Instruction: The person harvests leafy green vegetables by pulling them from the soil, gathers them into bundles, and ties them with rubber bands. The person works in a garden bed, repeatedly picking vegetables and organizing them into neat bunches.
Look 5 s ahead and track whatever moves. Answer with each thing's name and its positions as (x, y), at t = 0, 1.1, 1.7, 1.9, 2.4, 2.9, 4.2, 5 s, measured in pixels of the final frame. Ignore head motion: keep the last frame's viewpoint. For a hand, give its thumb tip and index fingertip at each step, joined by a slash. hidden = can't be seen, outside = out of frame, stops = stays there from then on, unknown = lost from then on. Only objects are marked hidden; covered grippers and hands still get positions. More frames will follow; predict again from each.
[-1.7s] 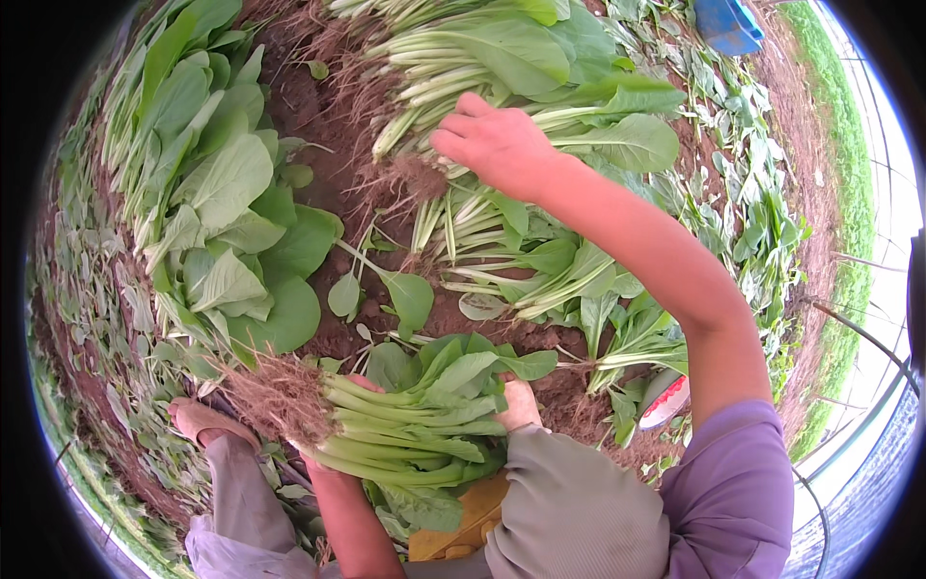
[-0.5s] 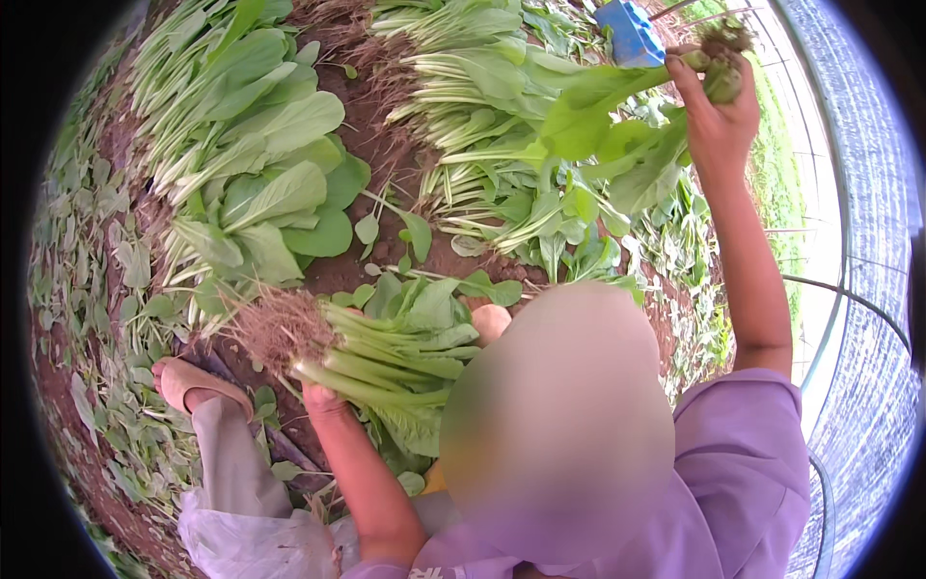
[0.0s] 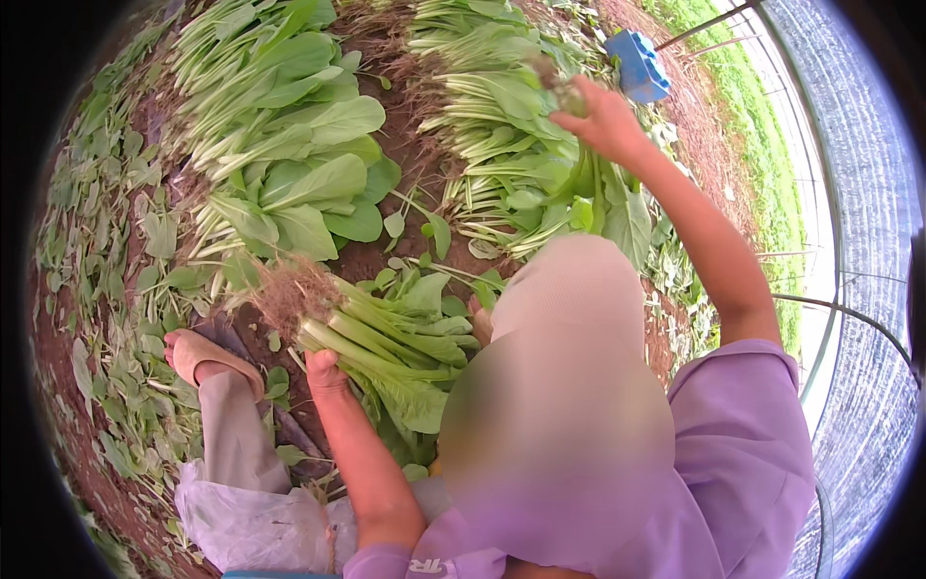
large bundle of leafy greens with roots: (379, 340) (402, 342) (404, 394) (407, 416) (408, 445) (443, 462) outside outside
small handful of leafy greens: (596, 159) (635, 168) (471, 353) (475, 381) hidden hidden hidden hidden
left hand: (330, 356)/(339, 297) (361, 334)/(351, 287) (357, 393)/(328, 335) (355, 401)/(321, 352) (408, 417)/(307, 382) (477, 430)/(301, 431) outside/(276, 554) outside/(285, 555)
right hand: (550, 122)/(569, 102) (610, 124)/(620, 95) (360, 342)/(343, 269) (337, 385)/(326, 299) (381, 482)/(332, 320) (521, 436)/(310, 346) (386, 540)/(362, 515) (375, 501)/(358, 488)

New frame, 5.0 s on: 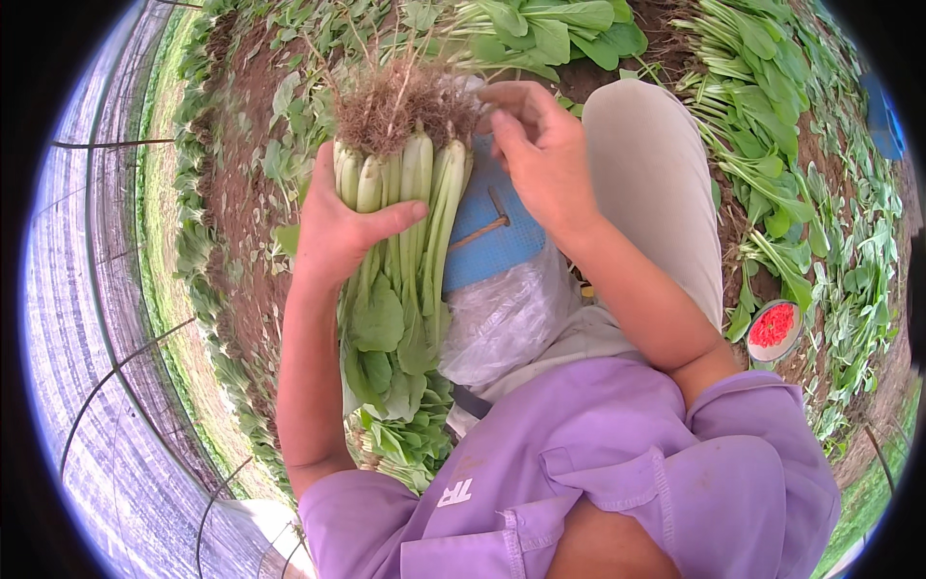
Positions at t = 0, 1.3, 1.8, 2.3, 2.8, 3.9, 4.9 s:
large bundle of leafy greens with roots: (394, 246) (396, 260) (407, 273) (323, 270) (363, 262) (361, 259) (354, 260)
left hand: (424, 205)/(371, 137) (437, 194)/(356, 127) (479, 244)/(371, 137) (403, 264)/(276, 188) (475, 243)/(409, 174) (476, 230)/(407, 153) (471, 282)/(386, 142)
right hand: (488, 112)/(485, 99) (435, 156)/(451, 146) (508, 97)/(445, 92) (512, 62)/(388, 71) (542, 112)/(456, 119) (581, 98)/(469, 93) (452, 153)/(448, 110)

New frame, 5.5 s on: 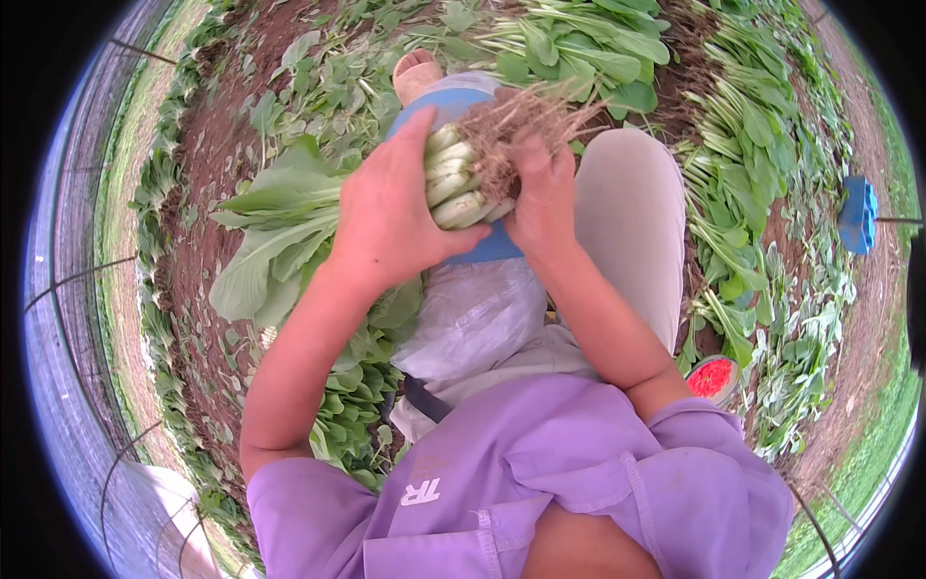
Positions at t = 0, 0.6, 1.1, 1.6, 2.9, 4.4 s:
large bundle of leafy greens with roots: (383, 210) (408, 220) (431, 206) (375, 254) hidden hidden
left hand: (472, 221)/(433, 103) (486, 230)/(433, 100) (475, 215)/(430, 104) (398, 208)/(348, 142) (451, 80)/(418, 32) (497, 73)/(469, 23)
right hand: (525, 125)/(495, 95) (541, 101)/(495, 85) (530, 101)/(494, 80) (683, 223)/(689, 216) (713, 157)/(724, 152) (705, 148)/(706, 146)

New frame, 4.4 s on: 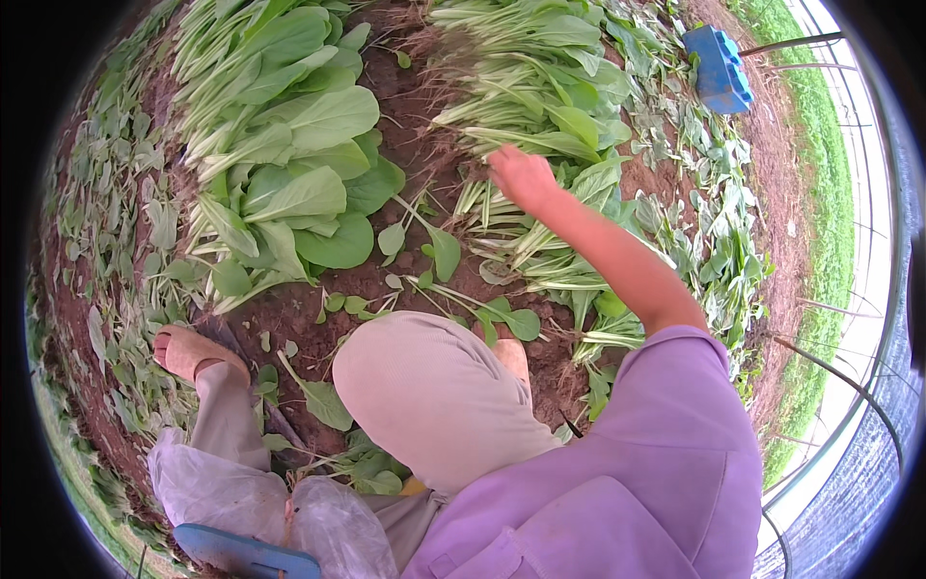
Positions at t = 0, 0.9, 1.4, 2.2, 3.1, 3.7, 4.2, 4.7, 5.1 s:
single leafy green plant: (543, 148) (353, 370) outside outside hidden hidden hidden hidden hidden
single leafy green plant: hidden hidden hidden hidden hidden hidden (584, 120) (368, 295) (311, 547)
left hand: (219, 408)/(153, 384) outside outside outside/(233, 576) outside unknown
right hand: (498, 174)/(497, 169) (676, 161)/(639, 146) outside outside (492, 191)/(496, 188) (464, 121)/(457, 112) (526, 122)/(521, 100) (832, 216)/(800, 185) (541, 547)/(495, 564)

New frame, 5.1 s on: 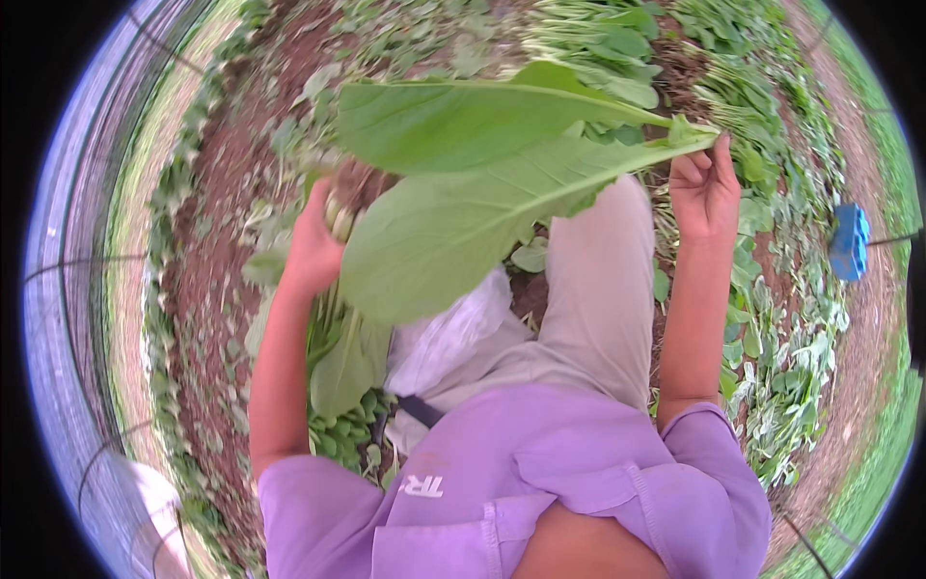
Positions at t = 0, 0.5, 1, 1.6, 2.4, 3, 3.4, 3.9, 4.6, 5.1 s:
large bundle of leafy greens with roots: (336, 311) (348, 291) (345, 294) (356, 301) (367, 299) (348, 258) (346, 203) (377, 182) hidden hidden
single leafy green plant: (521, 174) (397, 335) (388, 334) (387, 333) hidden hidden hidden hidden hidden hidden
left hand: (379, 234)/(343, 183) (393, 239)/(360, 177) (383, 239)/(360, 174) (394, 250)/(366, 174) (379, 260)/(347, 199) (346, 248)/(306, 188) (362, 198)/(322, 162) (518, 115)/(488, 87) (506, 117)/(476, 89) (503, 116)/(472, 87)
right hand: (729, 138)/(713, 133) (418, 230)/(417, 224) (393, 231)/(411, 227) (391, 230)/(416, 236) (425, 245)/(436, 234) (705, 207)/(704, 200) (707, 209)/(703, 201) (706, 205)/(699, 195) (684, 180)/(688, 175) (698, 184)/(698, 177)

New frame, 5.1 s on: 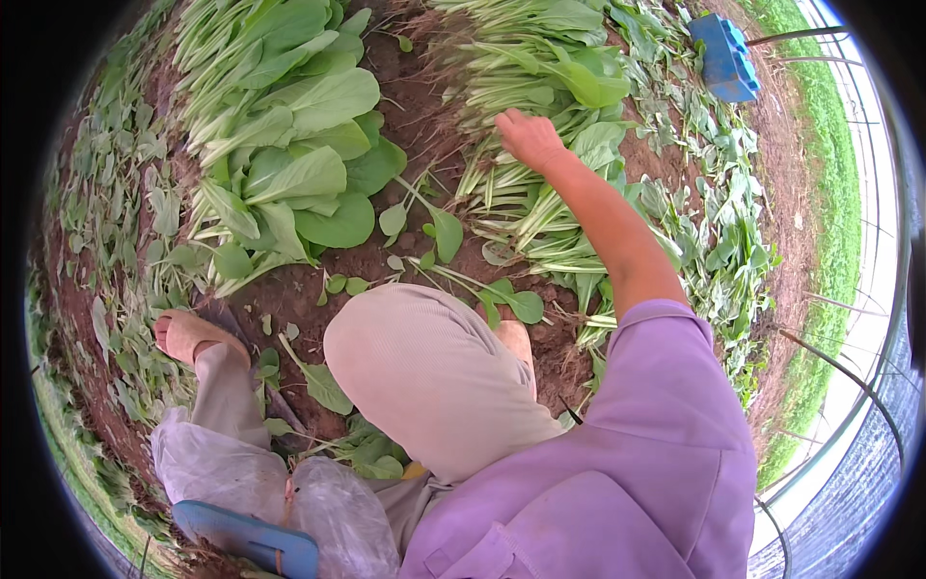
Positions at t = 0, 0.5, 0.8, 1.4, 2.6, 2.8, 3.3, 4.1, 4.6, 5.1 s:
large bundle of leafy greens with roots: hidden (256, 573) (271, 575) (301, 572) outside outside outside outside outside outside
single leafy green plant: hidden (609, 117) (653, 144) (569, 69) hidden outside outside outside hidden hidden
left hand: (222, 305)/(174, 292) (215, 323)/(163, 307) (226, 478)/(167, 454) (286, 572)/(216, 553) outside/(223, 554) (273, 575)/(220, 537) outside/(229, 556) outside/(221, 561) outside/(226, 564) outside/(249, 575)
right hand: (509, 133)/(504, 123) (572, 115)/(558, 100) (624, 103)/(612, 82) (798, 110)/(785, 96) unknown

